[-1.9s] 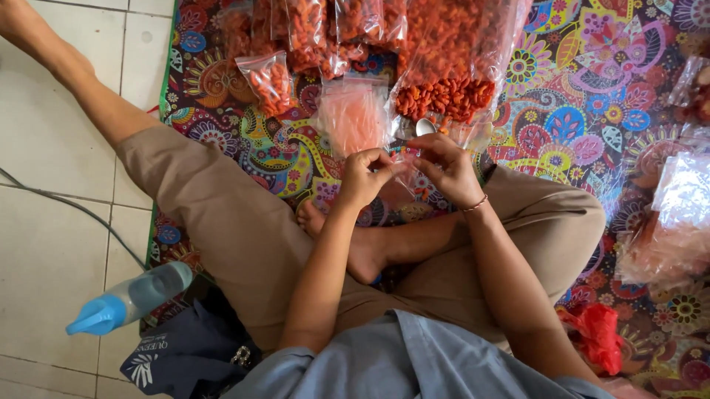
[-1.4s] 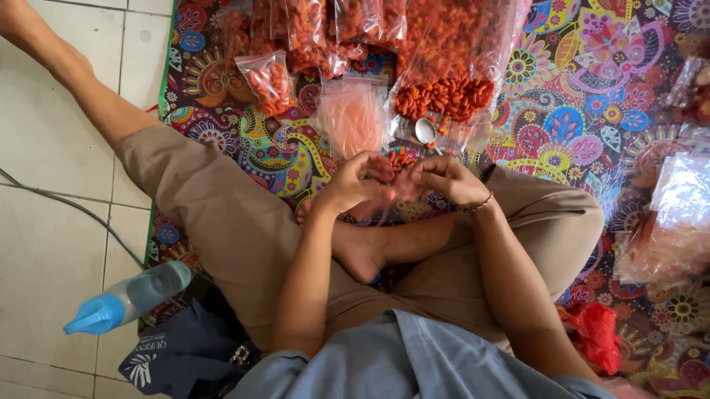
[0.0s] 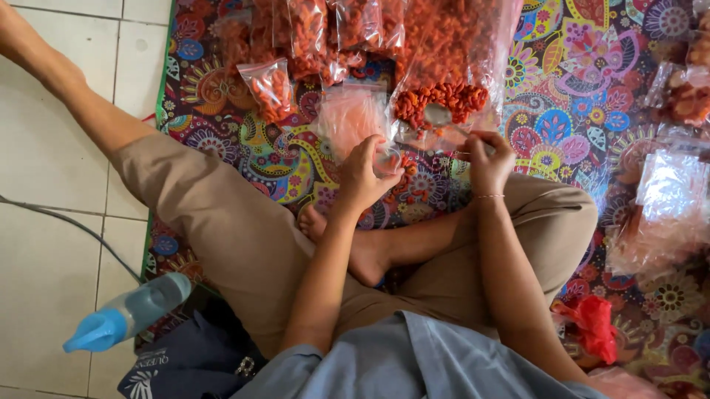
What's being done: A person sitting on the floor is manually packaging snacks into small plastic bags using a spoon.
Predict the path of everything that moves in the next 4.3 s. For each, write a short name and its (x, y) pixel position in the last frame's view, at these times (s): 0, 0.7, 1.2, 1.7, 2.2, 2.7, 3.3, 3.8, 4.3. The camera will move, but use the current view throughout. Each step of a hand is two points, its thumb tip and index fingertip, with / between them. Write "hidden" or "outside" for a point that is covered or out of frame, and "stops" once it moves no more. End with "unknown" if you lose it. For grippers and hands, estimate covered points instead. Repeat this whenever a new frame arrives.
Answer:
metal spoon: (456, 126) (442, 130) (428, 152) (447, 137) (436, 127) (412, 158) (441, 123) (442, 126) (408, 165)
left hand: (402, 173)/(385, 141) (400, 178)/(387, 146) (400, 177)/(382, 147) (398, 175)/(382, 154) (397, 179)/(382, 153) (399, 173)/(377, 151) (399, 173)/(382, 153) stops
right hand: (474, 138)/(473, 135) (477, 127)/(470, 132) (460, 133)/(450, 146) (474, 127)/(468, 136) (467, 123)/(461, 128) (425, 148)/(422, 158) (470, 120)/(460, 122) (496, 117)/(473, 122) (429, 152)/(416, 162)

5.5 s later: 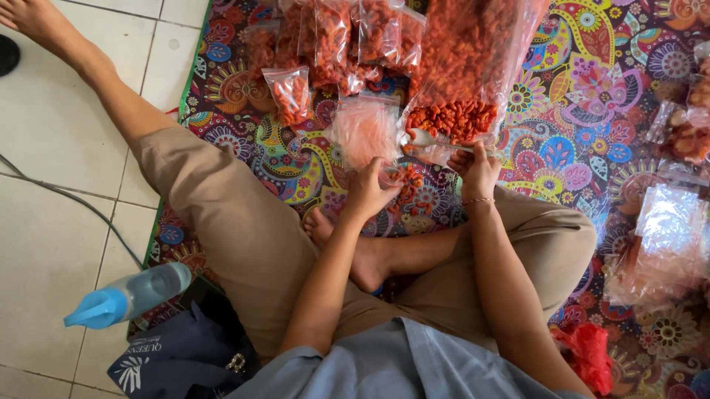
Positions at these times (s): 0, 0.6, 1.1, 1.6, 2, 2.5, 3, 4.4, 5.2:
metal spoon: (444, 143) (433, 162) (435, 154) (435, 152) (431, 155) (452, 154) (440, 149) (448, 149) (442, 146)
right hand: (482, 142)/(466, 145) (468, 148)/(449, 158) (465, 143)/(451, 152) (465, 142)/(451, 150) (456, 143)/(444, 151) (487, 143)/(473, 152) (476, 144)/(465, 148) (478, 141)/(467, 148) (472, 140)/(462, 146)

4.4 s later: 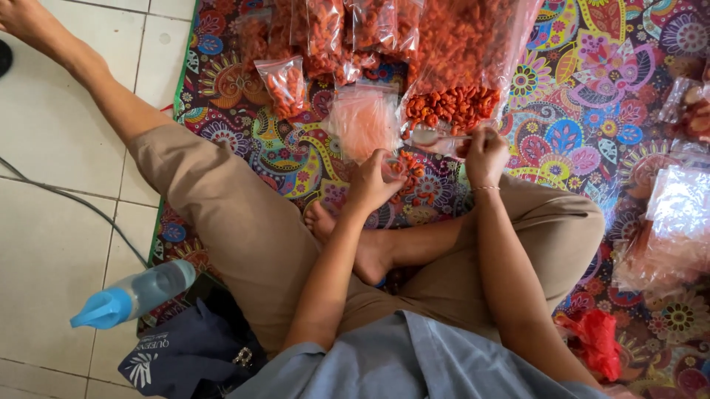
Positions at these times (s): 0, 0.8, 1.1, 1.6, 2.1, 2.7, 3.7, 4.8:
metal spoon: (449, 137) (443, 135) (438, 134) (428, 153) (428, 148) (435, 141) (459, 127) (472, 89)
small clear zip bag: (394, 170) (390, 171) (391, 172) (393, 171) (397, 174) (395, 173) (391, 160) (406, 157)
large clear bag of orange snacks: (463, 68) (463, 68) (463, 68) (463, 68) (463, 68) (463, 68) (463, 68) (467, 50)
left hand: (406, 180)/(392, 158) (404, 180)/(389, 160) (404, 181)/(389, 160) (403, 183)/(388, 162) (403, 188)/(390, 167) (406, 181)/(390, 163) (403, 170)/(389, 146) (422, 170)/(408, 142)
right hand: (480, 128)/(469, 135) (473, 127)/(464, 134) (478, 127)/(464, 132) (452, 139)/(441, 148) (449, 134)/(439, 144) (468, 129)/(456, 136) (494, 125)/(482, 128) (460, 99)/(453, 89)

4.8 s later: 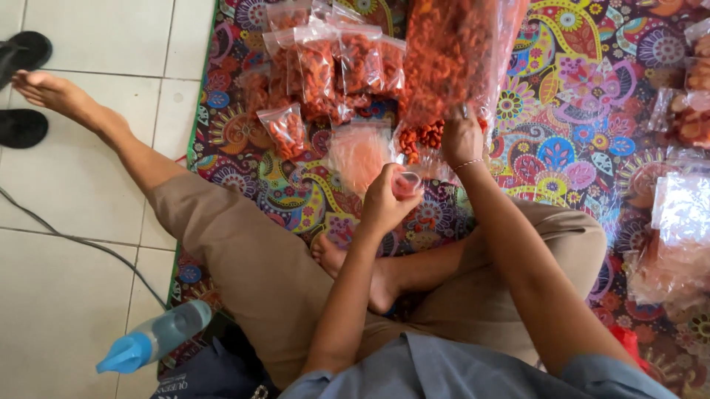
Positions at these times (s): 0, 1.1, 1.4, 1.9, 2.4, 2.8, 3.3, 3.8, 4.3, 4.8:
metal spoon: (464, 113) (475, 145) (482, 146) (463, 154) (472, 146) (472, 146) (474, 144) (468, 142) (467, 149) (453, 156)
small clear zip bag: (406, 185) (416, 175) (424, 170) (420, 172) (416, 173) stops
left hand: (422, 196)/(406, 171) (425, 186)/(415, 161) (432, 181)/(417, 153) (433, 181)/(414, 156) (430, 185)/(409, 157) stops
right hand: (453, 123)/(446, 115) (506, 148)/(492, 149) (515, 144)/(501, 147) (501, 148)/(481, 156) (503, 142)/(488, 145) (520, 139)/(500, 145) (507, 135)/(490, 145) (500, 137)/(485, 141) (512, 138)/(494, 147) (497, 141)/(478, 150)

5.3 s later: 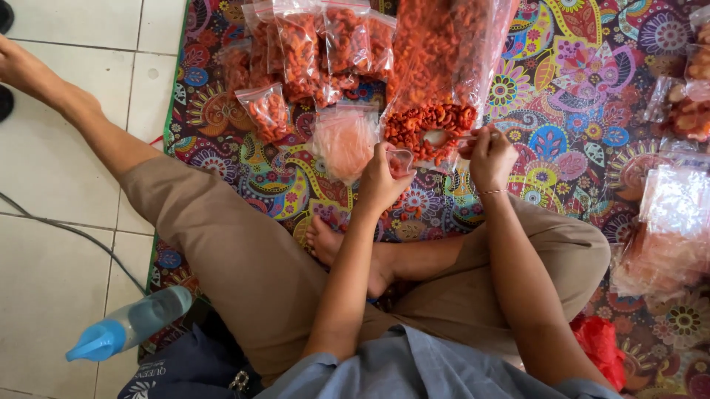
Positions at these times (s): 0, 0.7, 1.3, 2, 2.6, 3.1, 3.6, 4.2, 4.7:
metal spoon: (456, 137) (452, 134) (464, 144) (452, 134) (462, 145) (446, 143) (451, 134) (437, 154) (444, 143)
right hand: (486, 128)/(472, 137) (502, 126)/(484, 133) (491, 131)/(477, 145) (499, 126)/(481, 132) (492, 131)/(477, 144) (474, 132)/(459, 139) (497, 124)/(479, 131) (472, 143)/(455, 158) (472, 133)/(459, 141)

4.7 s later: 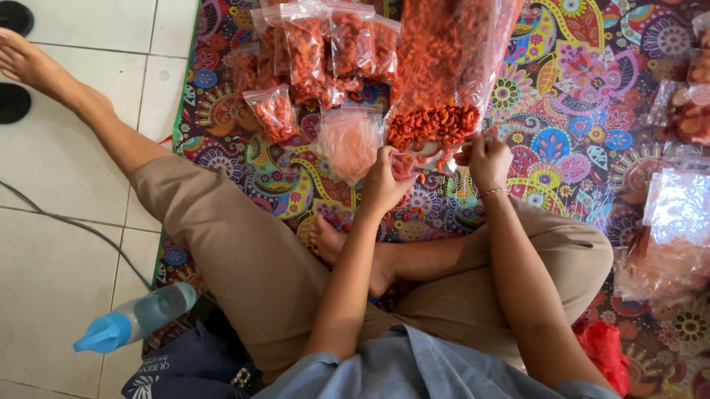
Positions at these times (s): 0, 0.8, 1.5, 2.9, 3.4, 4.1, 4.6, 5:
metal spoon: (449, 145) (440, 156) (455, 149) (435, 155) (435, 154) (440, 146) (426, 154) (442, 150)
left hand: (418, 178)/(397, 153) (417, 177)/(396, 154) (418, 178)/(397, 154) (420, 179)/(400, 157) (418, 178)/(396, 156) (396, 177)/(379, 154) (402, 175)/(385, 155) (398, 173)/(380, 153)
right hand: (477, 136)/(464, 143) (476, 148)/(460, 157) (490, 138)/(474, 146) (451, 141)/(444, 155) (471, 140)/(457, 154) (473, 137)/(466, 140) (461, 144)/(449, 155) (471, 138)/(461, 147)

